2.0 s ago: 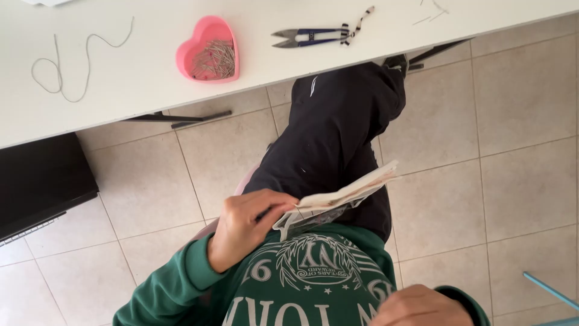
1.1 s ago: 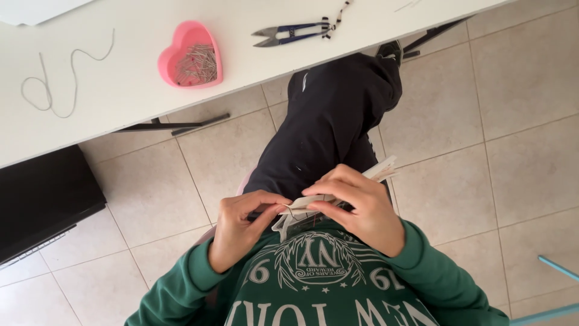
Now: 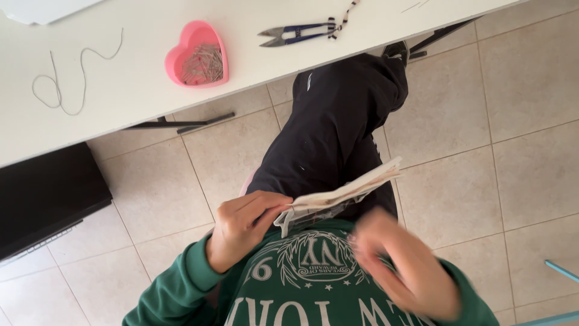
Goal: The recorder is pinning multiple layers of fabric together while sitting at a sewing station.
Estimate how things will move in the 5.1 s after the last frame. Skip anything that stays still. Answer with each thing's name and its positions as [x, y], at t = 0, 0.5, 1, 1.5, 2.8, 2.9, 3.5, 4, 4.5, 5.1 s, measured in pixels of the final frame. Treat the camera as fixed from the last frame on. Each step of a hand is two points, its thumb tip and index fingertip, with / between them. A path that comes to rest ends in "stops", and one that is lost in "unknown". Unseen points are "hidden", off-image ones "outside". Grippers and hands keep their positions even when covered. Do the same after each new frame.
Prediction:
clear mesh pouch with cream fabric trim: [335, 199] [341, 197] [341, 195] [338, 196] [318, 200] [319, 201] [322, 200] [318, 204] stops
sewing needle with dark thread: [349, 237] [397, 269] [432, 293] [414, 271] hidden hidden hidden hidden hidden hidden
left hand: [287, 209]/[289, 200] [290, 212]/[294, 205] [289, 210]/[293, 204] [288, 211]/[290, 203] [295, 192]/[297, 189] [294, 198]/[296, 197] [297, 207]/[301, 193] [293, 199]/[288, 183] [295, 191]/[297, 188] [288, 200]/[285, 203]
right hand: [367, 249]/[366, 263] outside [448, 313]/[440, 316] [419, 282]/[424, 292] [303, 194]/[307, 193] [305, 197]/[308, 194] [306, 197]/[310, 196] [309, 192]/[315, 197] [305, 192]/[311, 193] [303, 196]/[309, 196]

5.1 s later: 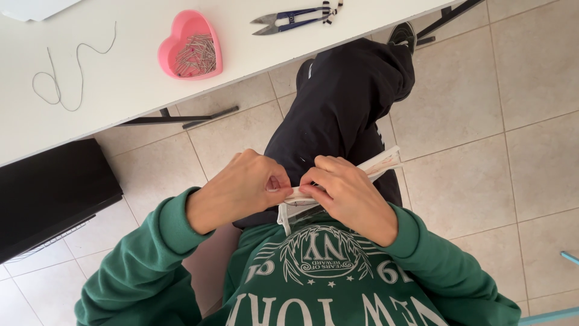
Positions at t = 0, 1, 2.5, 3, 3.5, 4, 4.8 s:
clear mesh pouch with cream fabric trim: [315, 197] [335, 188] [340, 181] [340, 179] [330, 193] [340, 186] [330, 192]
sewing needle with dark thread: hidden [313, 215] [303, 201] [306, 204] [299, 184] [304, 180] [314, 173]
left hand: [287, 192]/[284, 195] [291, 198]/[290, 200] [294, 193]/[289, 200] [299, 197]/[298, 198] [297, 194]/[297, 200] [296, 196]/[297, 197] [290, 191]/[295, 193]
right hand: [302, 188]/[308, 188] [325, 222]/[325, 219] [313, 202]/[322, 210] [311, 211]/[317, 197] [297, 189]/[298, 189] [399, 55]/[396, 58] [314, 173]/[318, 171]

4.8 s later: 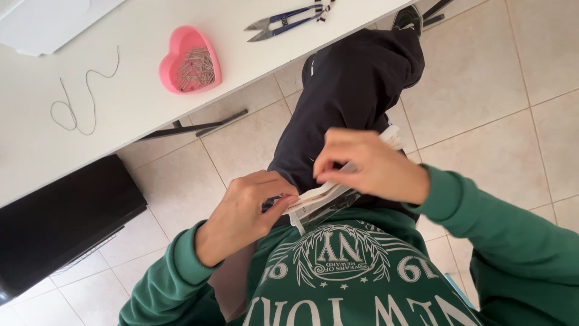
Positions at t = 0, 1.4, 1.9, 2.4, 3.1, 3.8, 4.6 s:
clear mesh pouch with cream fabric trim: [333, 195] [328, 189] [328, 190] [327, 192] [327, 192] [323, 191] [324, 187]
left hand: [293, 197]/[298, 199] [304, 183]/[304, 171] [307, 191]/[303, 170] [304, 187]/[305, 178] [298, 185]/[302, 180] [292, 182]/[293, 176] [294, 174]/[293, 169]
right hand: [315, 178]/[319, 175] [317, 164]/[313, 161] [317, 167]/[315, 165] [317, 172]/[322, 173] [305, 177]/[315, 173] [300, 173]/[308, 170] [303, 170]/[310, 167]

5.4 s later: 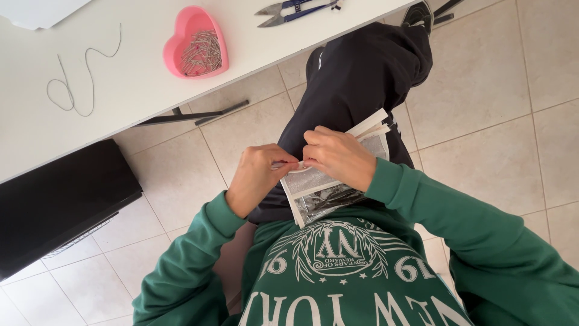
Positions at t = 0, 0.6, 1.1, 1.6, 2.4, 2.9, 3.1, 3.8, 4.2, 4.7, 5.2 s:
clear mesh pouch with cream fabric trim: [329, 181] [335, 176] [331, 178] [332, 178] [334, 179] [334, 178] [334, 177] [334, 159] [335, 167] [334, 167] [331, 173]
sewing needle with dark thread: hidden hidden [294, 152] hidden hidden hidden hidden [301, 174] [388, 208] hidden hidden
left hand: [297, 165]/[298, 161] [295, 170]/[293, 167] [292, 163]/[294, 161] [293, 164]/[294, 163] [298, 167]/[300, 164] [300, 165]/[301, 162] [299, 166]/[301, 162] [294, 161]/[295, 159] [290, 158]/[291, 150] [293, 155]/[300, 147] [301, 152]/[305, 150]
right hand: [306, 162]/[315, 162] [320, 113]/[313, 117] [304, 143]/[301, 150] [297, 145]/[305, 149] [305, 152]/[307, 156] [301, 156]/[307, 157] [304, 153]/[305, 155] [314, 183]/[306, 178] [423, 206]/[420, 205] [383, 180]/[383, 176] [320, 151]/[317, 153]

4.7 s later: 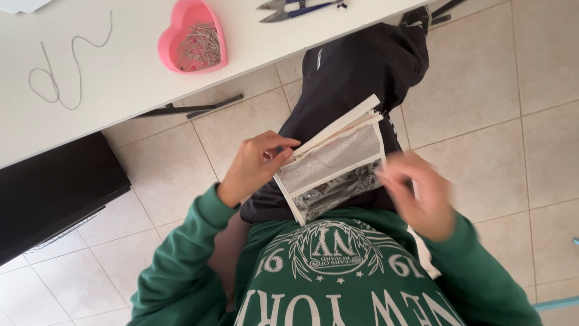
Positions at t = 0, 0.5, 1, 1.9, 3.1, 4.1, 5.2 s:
clear mesh pouch with cream fabric trim: [331, 165] [328, 170] [328, 170] [324, 174] [324, 176] [336, 165] [341, 164]
left hand: [290, 152]/[297, 144] [298, 148]/[303, 146] [307, 154]/[310, 150] [303, 157]/[306, 153] [304, 157]/[303, 157] [305, 157]/[304, 158] [310, 160]/[309, 161]
right hand: [381, 179]/[382, 175] [317, 148]/[315, 150] [317, 156]/[320, 159] [310, 147]/[317, 150] [311, 153]/[317, 152] [326, 171]/[328, 171] [326, 173]/[327, 176]

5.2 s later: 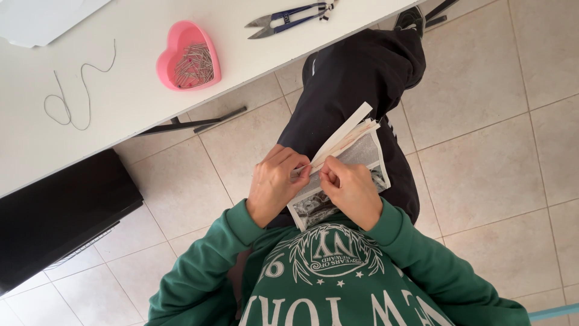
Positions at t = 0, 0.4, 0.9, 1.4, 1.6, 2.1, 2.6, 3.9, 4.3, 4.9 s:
clear mesh pouch with cream fabric trim: [338, 168] [338, 169] [334, 171] [337, 182] stops
sewing needle with dark thread: [318, 171] [316, 169] [310, 160] [314, 158] [334, 105] [391, 67] hidden hidden hidden hidden
left hand: [307, 166]/[306, 168] [311, 169]/[311, 169] [308, 166]/[309, 165] [309, 168]/[312, 169] [308, 168]/[310, 168] [307, 167]/[309, 170] [304, 167]/[305, 167] [315, 162]/[315, 161] stops
right hand: [324, 178]/[326, 181] [320, 173]/[322, 177] [320, 176]/[327, 174] [310, 152]/[315, 151] [341, 97]/[339, 99] [400, 57]/[397, 63] [320, 159]/[322, 153] [319, 142]/[321, 146] [326, 144]/[329, 152] [326, 147]/[329, 153]

